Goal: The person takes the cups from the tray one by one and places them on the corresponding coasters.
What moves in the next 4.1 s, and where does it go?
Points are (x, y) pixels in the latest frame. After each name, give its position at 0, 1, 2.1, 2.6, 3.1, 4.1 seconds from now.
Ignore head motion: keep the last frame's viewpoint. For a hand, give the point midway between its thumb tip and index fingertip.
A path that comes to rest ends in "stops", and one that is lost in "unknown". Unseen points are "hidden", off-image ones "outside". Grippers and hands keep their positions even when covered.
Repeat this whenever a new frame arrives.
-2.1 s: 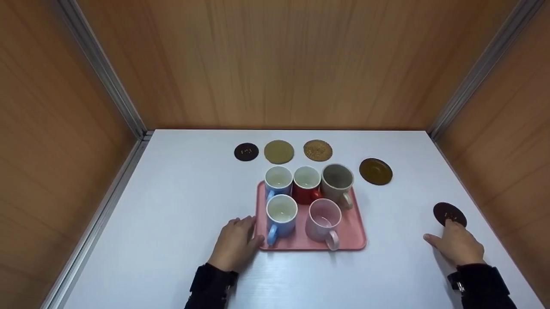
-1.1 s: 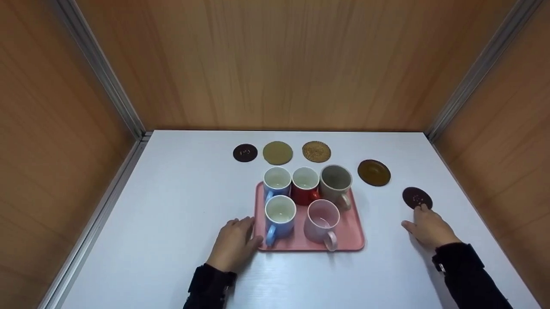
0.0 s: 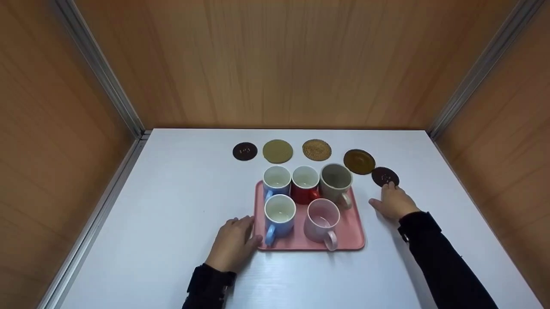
right hand: (375, 192) (373, 189) (372, 189) (371, 188) (370, 189) (352, 211)

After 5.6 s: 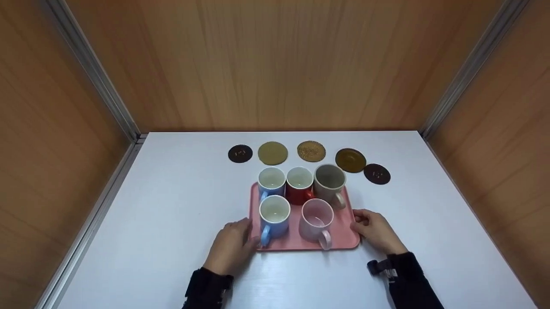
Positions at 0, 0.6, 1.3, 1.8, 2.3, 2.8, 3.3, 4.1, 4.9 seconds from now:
light blue mug: (274, 217) (275, 216) (269, 223) (266, 225) (257, 219) (243, 181) (241, 149) (237, 137) (236, 146)
left hand: (252, 230) (265, 236) (255, 238) (251, 238) (234, 225) (224, 192) (225, 157) (228, 142) (229, 155)

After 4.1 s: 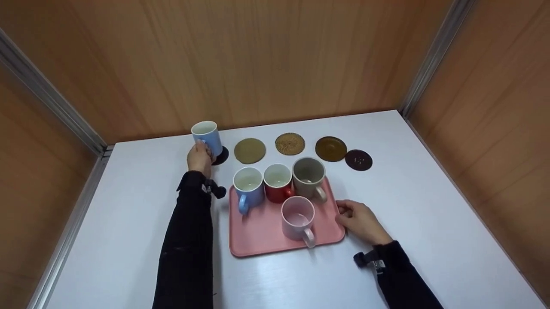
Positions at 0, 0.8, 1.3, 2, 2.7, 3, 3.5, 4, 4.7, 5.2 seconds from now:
light blue mug: (207, 140) (207, 149) stops
light blue mug: (249, 187) (249, 187) (249, 187) (249, 187) (250, 187) (249, 187) (249, 187) (250, 188) (240, 173) (245, 152)
left hand: (198, 146) (202, 159) (182, 166) (204, 167) (240, 202) (242, 203) (243, 203) (243, 203) (232, 188) (237, 166)

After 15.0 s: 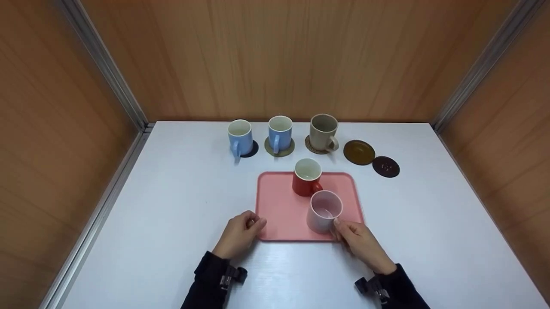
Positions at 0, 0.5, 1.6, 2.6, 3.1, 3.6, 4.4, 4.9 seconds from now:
pink mug: (325, 211) (325, 212) (323, 213) (323, 213) (329, 203) (343, 186) (370, 137) (363, 137)
right hand: (333, 230) (333, 231) (335, 230) (335, 230) (345, 216) (361, 201) (375, 149) (365, 146)

